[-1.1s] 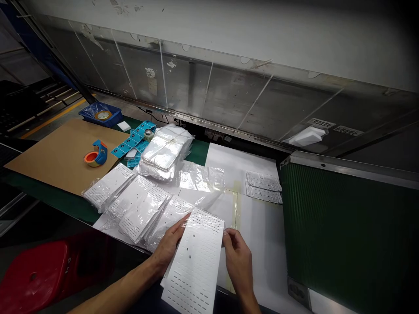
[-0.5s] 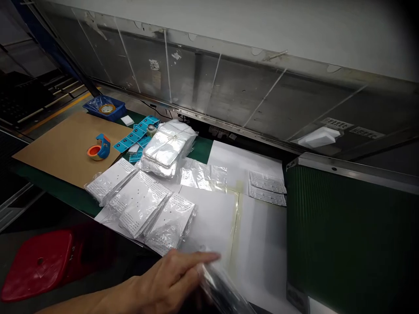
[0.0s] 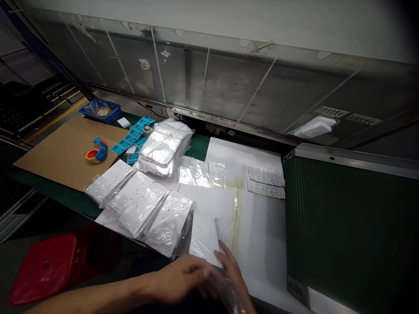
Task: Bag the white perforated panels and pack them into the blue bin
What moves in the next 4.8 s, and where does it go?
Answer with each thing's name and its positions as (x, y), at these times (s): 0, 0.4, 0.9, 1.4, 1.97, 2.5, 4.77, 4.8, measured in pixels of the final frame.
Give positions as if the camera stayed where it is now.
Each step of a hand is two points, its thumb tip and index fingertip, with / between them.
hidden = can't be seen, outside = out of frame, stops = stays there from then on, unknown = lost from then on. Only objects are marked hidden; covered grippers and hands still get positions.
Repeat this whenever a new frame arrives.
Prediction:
bagged white perforated panel: (207, 242) (199, 230) (196, 220) stops
white perforated panel: hidden hidden hidden hidden hidden hidden (296, 226) (275, 216)
clear plastic bag: (195, 173) (195, 173) (195, 173) (191, 171) (191, 172) (224, 162) hidden hidden
left hand: (211, 268)/(221, 278) (191, 206)/(194, 205) (184, 177)/(181, 175) (176, 178)/(173, 177) stops

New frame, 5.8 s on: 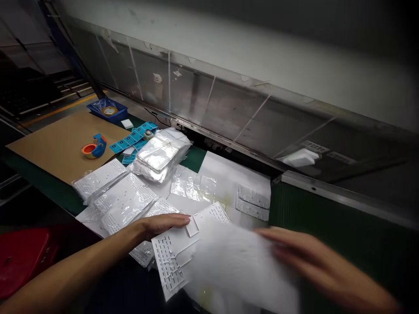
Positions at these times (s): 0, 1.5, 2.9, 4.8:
white perforated panel: (183, 247) (185, 260) (173, 272) (186, 272)
clear plastic bag: hidden (177, 230) (192, 242) (192, 252)
left hand: (191, 222)/(201, 226) (174, 210)/(178, 207) (163, 240)/(168, 239) (177, 243)/(181, 249)
right hand: (279, 247)/(273, 228) (198, 261)/(184, 244) unknown

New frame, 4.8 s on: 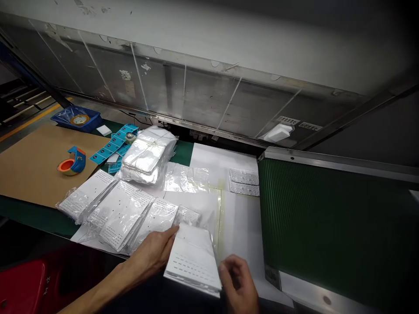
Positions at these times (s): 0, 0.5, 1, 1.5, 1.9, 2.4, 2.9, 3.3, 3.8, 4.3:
white perforated panel: (193, 259) (225, 224) (217, 242) (194, 253) (186, 238) (180, 242) (180, 242) hidden hidden hidden
clear plastic bag: (195, 240) (253, 235) (237, 218) (190, 268) (184, 248) (178, 246) hidden hidden hidden hidden
stack of bagged white panels: (153, 224) (153, 224) (153, 224) (153, 224) (153, 224) (153, 224) (139, 234) (137, 234) (136, 225) (137, 222)
left hand: (179, 236)/(185, 240) (211, 205)/(221, 203) (225, 256)/(234, 203) (206, 233)/(208, 219) (178, 221)/(181, 223) (135, 266)/(138, 267) (137, 253)/(139, 251) (133, 256)/(137, 248) (133, 250)/(137, 243) (135, 247)/(137, 241)
right hand: (223, 265)/(225, 266) (294, 242)/(301, 237) (224, 225)/(223, 222) (206, 238)/(210, 216) (197, 220)/(201, 211) (181, 203)/(181, 196) (152, 216)/(162, 210) (151, 217)/(159, 206) (149, 216)/(161, 201) (152, 214)/(161, 198)

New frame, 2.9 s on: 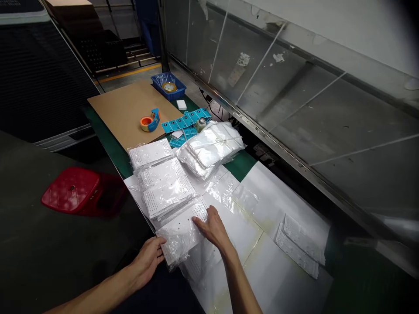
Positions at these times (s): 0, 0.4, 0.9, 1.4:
stack of bagged white panels: (184, 231) (181, 230) (182, 219) (181, 215)
left hand: (169, 240)/(169, 237) (165, 240)/(167, 232) (165, 233)/(167, 225) (167, 231)/(167, 223)
right hand: (197, 217)/(204, 215) (195, 218)/(202, 208) (192, 214)/(204, 203) (193, 211)/(202, 198)

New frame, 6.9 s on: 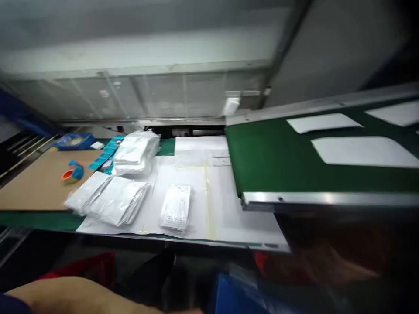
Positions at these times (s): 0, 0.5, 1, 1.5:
white perforated panel: (176, 207) (164, 200) (137, 195) (106, 202)
left hand: outside (157, 214)/(160, 216) (124, 205)/(127, 210) (96, 208)/(99, 214)
right hand: (238, 262)/(241, 253) (168, 189)/(175, 184) (139, 180)/(151, 177) unknown

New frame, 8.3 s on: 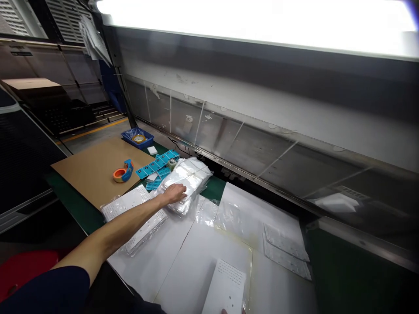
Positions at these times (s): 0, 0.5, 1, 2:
white perforated panel: hidden hidden (233, 269) (216, 251)
left hand: (189, 197)/(188, 193) (205, 229)/(206, 217) (205, 217)/(196, 215) (201, 221)/(200, 224)

